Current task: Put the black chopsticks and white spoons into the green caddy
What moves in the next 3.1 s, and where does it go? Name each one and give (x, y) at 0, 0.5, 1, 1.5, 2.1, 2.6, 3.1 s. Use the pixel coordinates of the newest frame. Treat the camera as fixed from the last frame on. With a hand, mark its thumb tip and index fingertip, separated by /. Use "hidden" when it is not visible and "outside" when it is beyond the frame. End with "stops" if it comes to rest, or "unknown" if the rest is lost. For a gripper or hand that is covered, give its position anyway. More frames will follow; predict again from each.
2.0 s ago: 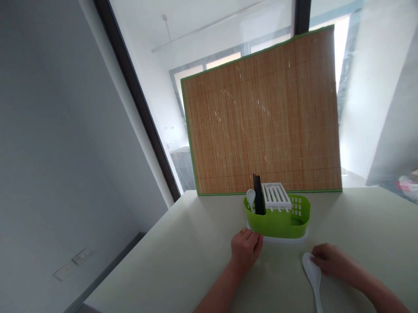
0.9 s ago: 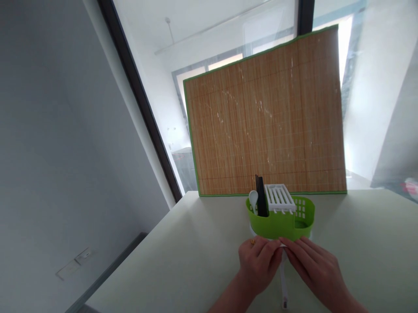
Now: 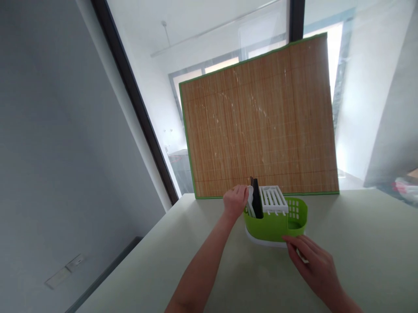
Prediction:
green utensil caddy: (275, 220) (275, 220) (275, 220) (275, 220) (275, 220) (272, 219) (285, 220)
bunch of white spoons: (248, 205) (248, 205) (248, 205) (248, 205) (248, 205) (246, 205) (262, 204)
bunch of black chopsticks: (257, 200) (257, 200) (257, 200) (257, 200) (257, 200) (256, 200) (270, 200)
left hand: (248, 189)/(246, 191) (248, 196)/(248, 195) (247, 199)/(243, 191) (279, 280)/(278, 286) (277, 277)/(274, 282) (280, 284)/(279, 284) (278, 280)/(276, 283)
right hand: (292, 249)/(285, 240) (290, 249)/(284, 241) (289, 249)/(284, 241) (279, 276)/(269, 273) (275, 224)/(291, 214) (264, 212)/(292, 210) (286, 208)/(307, 208)

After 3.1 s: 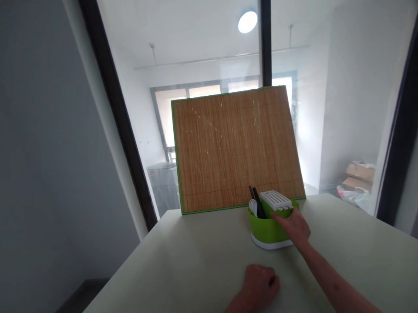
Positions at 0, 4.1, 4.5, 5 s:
green utensil caddy: (273, 223) (334, 196) (331, 197) (326, 198)
bunch of white spoons: (254, 210) (312, 185) (308, 186) (302, 186)
bunch of black chopsticks: (259, 206) (318, 183) (313, 184) (307, 184)
left hand: (275, 279)/(273, 284) (311, 201)/(308, 199) (326, 198)/(316, 196) (316, 196)/(310, 195)

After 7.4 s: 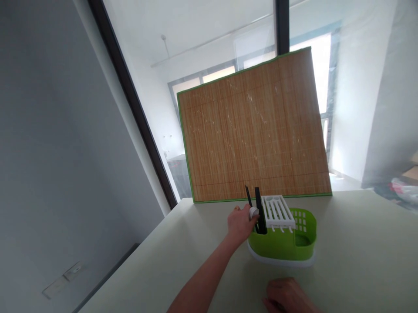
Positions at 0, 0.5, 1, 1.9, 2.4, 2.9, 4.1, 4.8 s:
bunch of white spoons: (254, 217) (215, 204) (164, 285) stops
bunch of black chopsticks: (260, 214) (260, 214) (260, 214) (260, 214) (260, 214) (256, 214) (186, 213) (150, 267)
left hand: (258, 216)/(249, 213) (219, 190)/(214, 192) (181, 260)/(176, 264) (182, 250)/(169, 262) (247, 195)/(245, 196) (256, 193)/(260, 202) (193, 193)/(193, 206) (161, 253)/(157, 258)

